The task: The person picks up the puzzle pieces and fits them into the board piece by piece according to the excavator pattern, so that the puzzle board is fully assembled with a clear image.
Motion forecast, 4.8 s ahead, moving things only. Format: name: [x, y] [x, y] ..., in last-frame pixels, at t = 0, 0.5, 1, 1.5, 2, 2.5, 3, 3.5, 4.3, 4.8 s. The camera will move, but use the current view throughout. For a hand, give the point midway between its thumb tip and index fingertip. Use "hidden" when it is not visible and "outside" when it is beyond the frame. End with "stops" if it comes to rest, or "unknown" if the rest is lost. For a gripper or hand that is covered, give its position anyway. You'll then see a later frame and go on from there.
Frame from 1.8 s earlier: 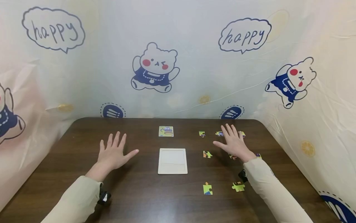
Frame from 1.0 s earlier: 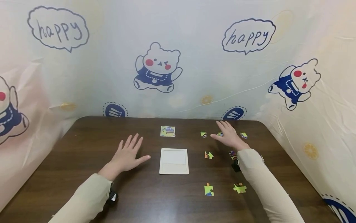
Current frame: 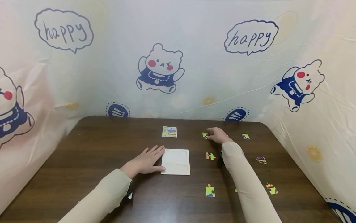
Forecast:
green corner puzzle piece: [205, 135] [205, 136] [205, 135] [194, 133] [174, 151] [169, 154] stops
right hand: [202, 134] [202, 135] [203, 136] [192, 135] [172, 150] [166, 153] [165, 154] [165, 154] [168, 150] [189, 137]

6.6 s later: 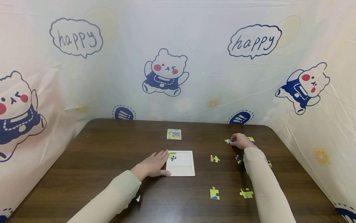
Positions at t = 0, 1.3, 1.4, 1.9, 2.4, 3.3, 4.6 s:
green and blue edge puzzle piece: [229, 141] [194, 145] [191, 147] [181, 155] stops
right hand: [226, 143] [191, 147] [187, 149] [177, 156] [174, 156] [177, 154] [240, 137]

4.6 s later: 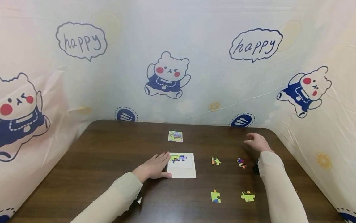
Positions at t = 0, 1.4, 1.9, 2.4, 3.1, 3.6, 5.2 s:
green corner puzzle piece with blue patch: hidden [251, 146] [251, 148] [252, 149] [230, 140] [203, 146] [190, 159]
right hand: [241, 139] [248, 149] [247, 150] [246, 150] [224, 141] [198, 148] [181, 162]

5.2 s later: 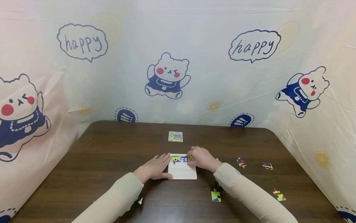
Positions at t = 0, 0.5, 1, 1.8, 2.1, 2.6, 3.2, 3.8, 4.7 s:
green and orange edge puzzle piece: [216, 161] [216, 161] [216, 161] [216, 161] [216, 161] [216, 161] [214, 160] [192, 160] [175, 165]
right hand: [182, 162] [182, 162] [183, 162] [209, 159] [213, 162] [214, 162] [211, 161] [189, 161] [173, 167]

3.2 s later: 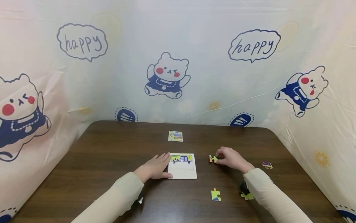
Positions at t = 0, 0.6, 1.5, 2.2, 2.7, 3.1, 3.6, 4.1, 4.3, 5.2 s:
green and orange edge puzzle piece: [214, 159] [192, 159] [175, 165] stops
right hand: [211, 161] [189, 161] [172, 166] [172, 167] [181, 159] [203, 154] [224, 155] [236, 163] [238, 164] [239, 165]

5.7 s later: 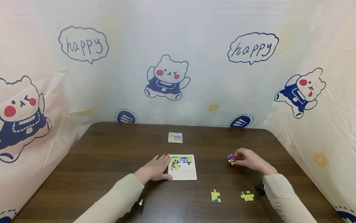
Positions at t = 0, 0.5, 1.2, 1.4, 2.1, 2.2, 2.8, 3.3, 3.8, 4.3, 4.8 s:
purple and orange puzzle piece: [232, 159] [212, 158] [187, 166] [184, 166] stops
right hand: [230, 161] [210, 160] [184, 167] [181, 167] [178, 168] [177, 169] [177, 168] [187, 160] [210, 153] [237, 152] [259, 162]

